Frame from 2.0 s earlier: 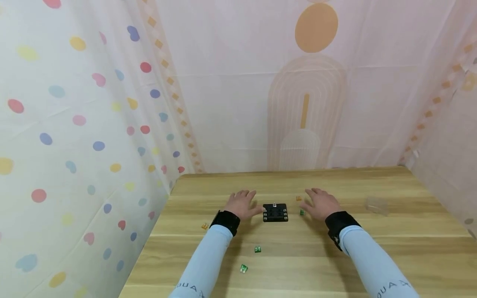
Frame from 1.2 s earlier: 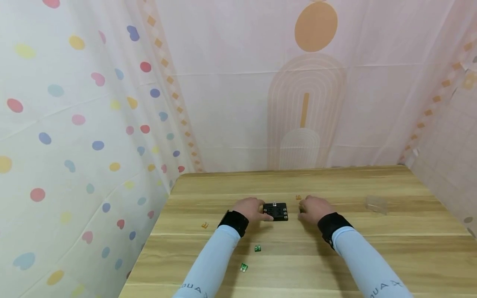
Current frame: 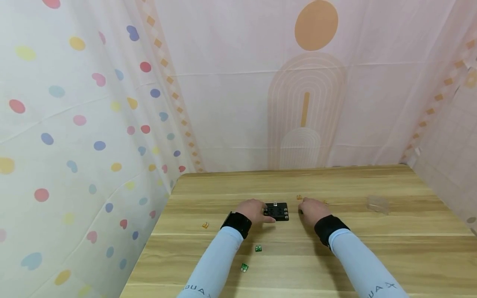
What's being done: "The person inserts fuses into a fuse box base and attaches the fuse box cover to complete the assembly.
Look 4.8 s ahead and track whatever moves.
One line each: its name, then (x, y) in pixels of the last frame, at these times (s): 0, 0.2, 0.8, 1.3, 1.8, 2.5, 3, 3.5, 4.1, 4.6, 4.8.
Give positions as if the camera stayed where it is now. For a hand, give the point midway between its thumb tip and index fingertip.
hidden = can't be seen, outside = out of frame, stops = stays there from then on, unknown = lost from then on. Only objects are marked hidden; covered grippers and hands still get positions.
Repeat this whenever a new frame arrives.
green blade fuse: (300, 211) (301, 210) (303, 211) (305, 211) (305, 211) hidden hidden hidden hidden (281, 205) (280, 205)
right hand: (291, 212) (292, 212) (294, 213) (294, 215) (295, 214) (295, 214) (293, 212) (286, 207) (274, 203) (270, 205) (269, 204)

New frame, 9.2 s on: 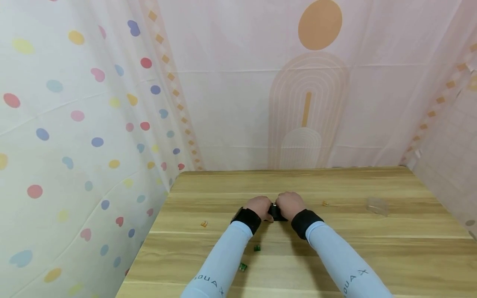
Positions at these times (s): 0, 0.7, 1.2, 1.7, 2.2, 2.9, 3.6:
right hand: (270, 207) (268, 207) (268, 206) (271, 205) (281, 203) (301, 204) (311, 205)

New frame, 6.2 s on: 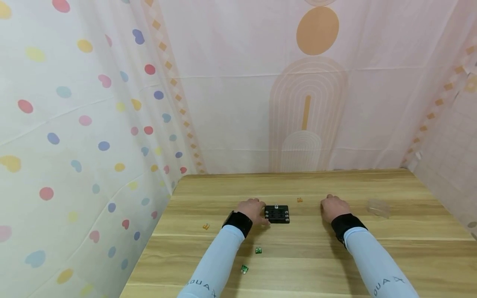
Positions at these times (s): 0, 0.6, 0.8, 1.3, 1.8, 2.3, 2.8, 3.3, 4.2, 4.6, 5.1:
orange blade fuse: hidden hidden hidden hidden hidden hidden (313, 201) (303, 202) (285, 204) (283, 206) hidden
right hand: (313, 209) (313, 209) (314, 209) (314, 209) (316, 208) (311, 207) (302, 203) (292, 200) (273, 202) (270, 205) (270, 209)

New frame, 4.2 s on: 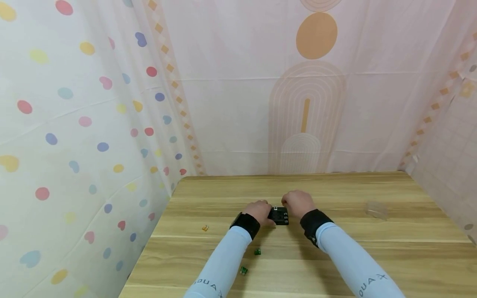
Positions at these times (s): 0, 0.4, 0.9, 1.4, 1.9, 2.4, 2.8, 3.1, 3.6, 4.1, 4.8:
right hand: (272, 204) (270, 206) (270, 210) stops

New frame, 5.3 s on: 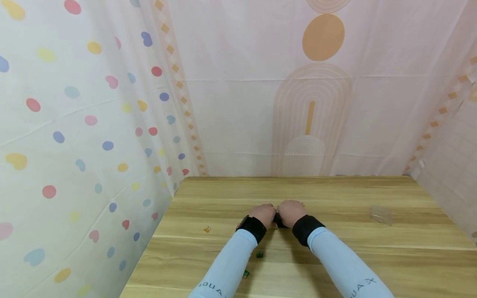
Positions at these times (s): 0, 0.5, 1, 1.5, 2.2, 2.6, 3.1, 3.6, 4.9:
right hand: (271, 216) (271, 216) (272, 215) (272, 215) (271, 216) (270, 217) (271, 218) (281, 213) (292, 207)

